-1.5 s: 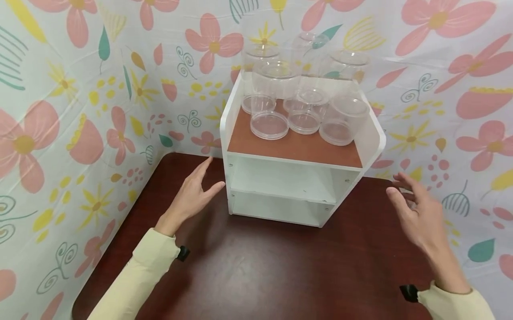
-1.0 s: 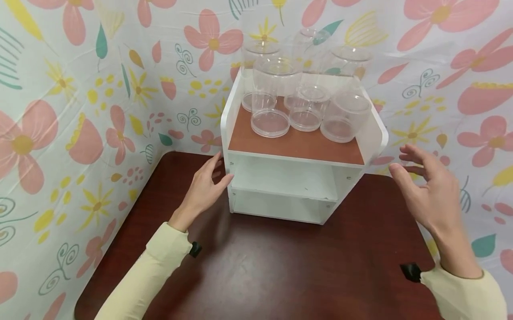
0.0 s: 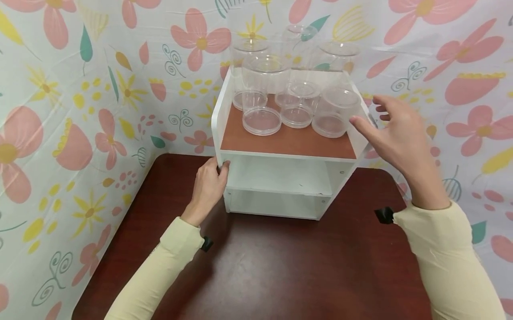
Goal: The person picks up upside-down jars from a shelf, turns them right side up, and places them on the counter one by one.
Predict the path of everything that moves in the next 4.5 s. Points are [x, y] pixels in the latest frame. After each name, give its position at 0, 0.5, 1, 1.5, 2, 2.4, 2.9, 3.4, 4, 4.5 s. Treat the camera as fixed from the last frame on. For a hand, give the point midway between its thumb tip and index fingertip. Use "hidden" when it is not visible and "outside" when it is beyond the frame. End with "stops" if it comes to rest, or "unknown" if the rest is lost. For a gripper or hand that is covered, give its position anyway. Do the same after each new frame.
small clear plastic jar: [335, 112] [335, 112] [335, 112] [334, 112] [335, 114] [338, 116] [346, 119] [349, 132] [337, 156] [323, 176]
right hand: [370, 108] [360, 102] [352, 107] [346, 108] [346, 110] [349, 104] [358, 109] [361, 123] [349, 152] [335, 172]

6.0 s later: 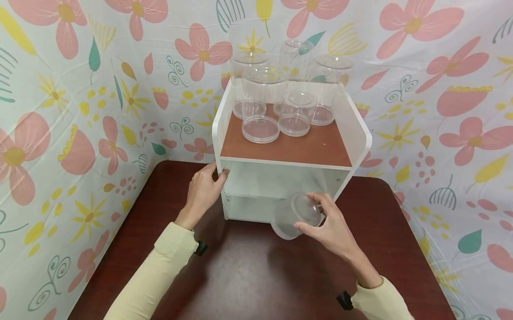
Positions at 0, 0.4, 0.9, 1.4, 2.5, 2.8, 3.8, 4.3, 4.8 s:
small clear plastic jar: [296, 216] [290, 222] [288, 226] [283, 230] [272, 234] [271, 235] [249, 228] [241, 225] [230, 221]
left hand: [235, 166] [235, 168] [229, 192] [254, 217] [271, 238] [270, 238] [250, 228] [241, 222] [233, 217]
right hand: [308, 209] [304, 214] [302, 219] [298, 223] [287, 228] [287, 229] [351, 191] [351, 181] [350, 178]

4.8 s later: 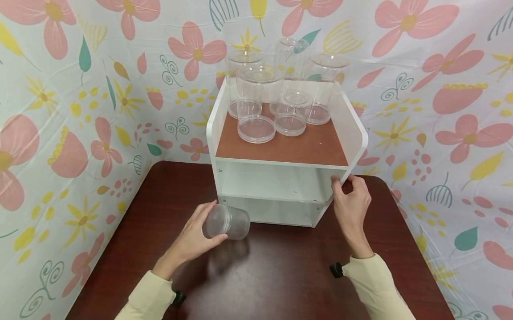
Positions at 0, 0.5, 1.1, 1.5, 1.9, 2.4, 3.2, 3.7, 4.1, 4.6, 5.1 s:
small clear plastic jar: [227, 222] [226, 223] [231, 224] [236, 227] [241, 230] [247, 230] stops
left hand: [230, 218] [230, 218] [237, 219] [244, 221] [251, 223] [257, 225] [261, 226] [262, 225] [263, 226] [258, 214] [256, 190]

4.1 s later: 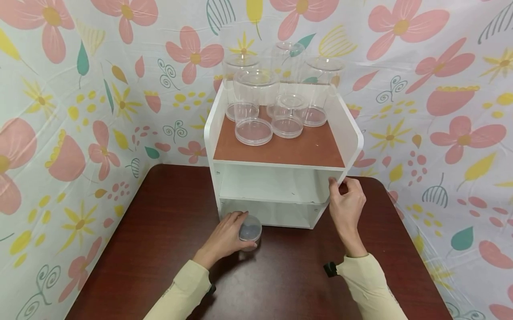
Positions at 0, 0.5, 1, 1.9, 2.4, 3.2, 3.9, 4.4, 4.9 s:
large clear plastic jar: [256, 107] [256, 107] [256, 107] [256, 107] [256, 107] [256, 107] [255, 110] [253, 117] [249, 126]
left hand: [261, 228] [256, 216] [254, 192] [251, 109] [255, 94] [259, 86] [259, 87] [253, 94] [248, 106]

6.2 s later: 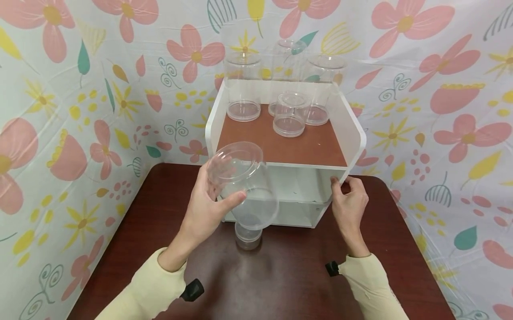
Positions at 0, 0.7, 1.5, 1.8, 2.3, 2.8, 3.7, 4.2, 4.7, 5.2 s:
large clear plastic jar: [245, 184] [258, 208] [262, 210] [265, 210] [270, 211] [271, 213] [282, 215] [294, 221] [309, 224] [318, 223]
left hand: [242, 173] [255, 195] [260, 199] [263, 198] [265, 200] [263, 203] [255, 205] [232, 196] [220, 176] [228, 168]
right hand: [345, 179] [344, 179] [336, 200] [312, 214] [295, 228] [289, 231] [309, 225] [327, 221] [344, 221] [346, 221]

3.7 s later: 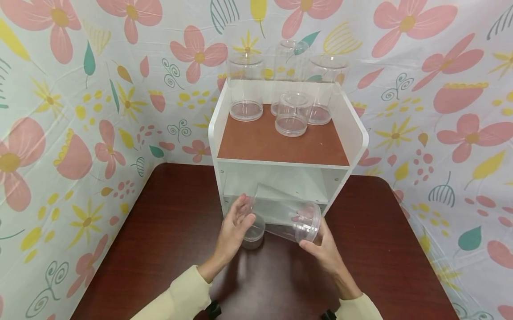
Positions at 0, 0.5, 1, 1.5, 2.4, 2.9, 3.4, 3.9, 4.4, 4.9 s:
large clear plastic jar: [285, 214] [296, 221] [311, 223] [320, 223] [324, 223] [309, 225] [300, 227] [293, 231] [288, 231] [286, 231]
left hand: [257, 204] [234, 196] [223, 176] [231, 168] [233, 170] stops
right hand: [311, 224] [329, 221] [346, 221] [348, 220] [343, 217] [327, 217] [315, 219] [306, 222] [300, 224] [299, 223]

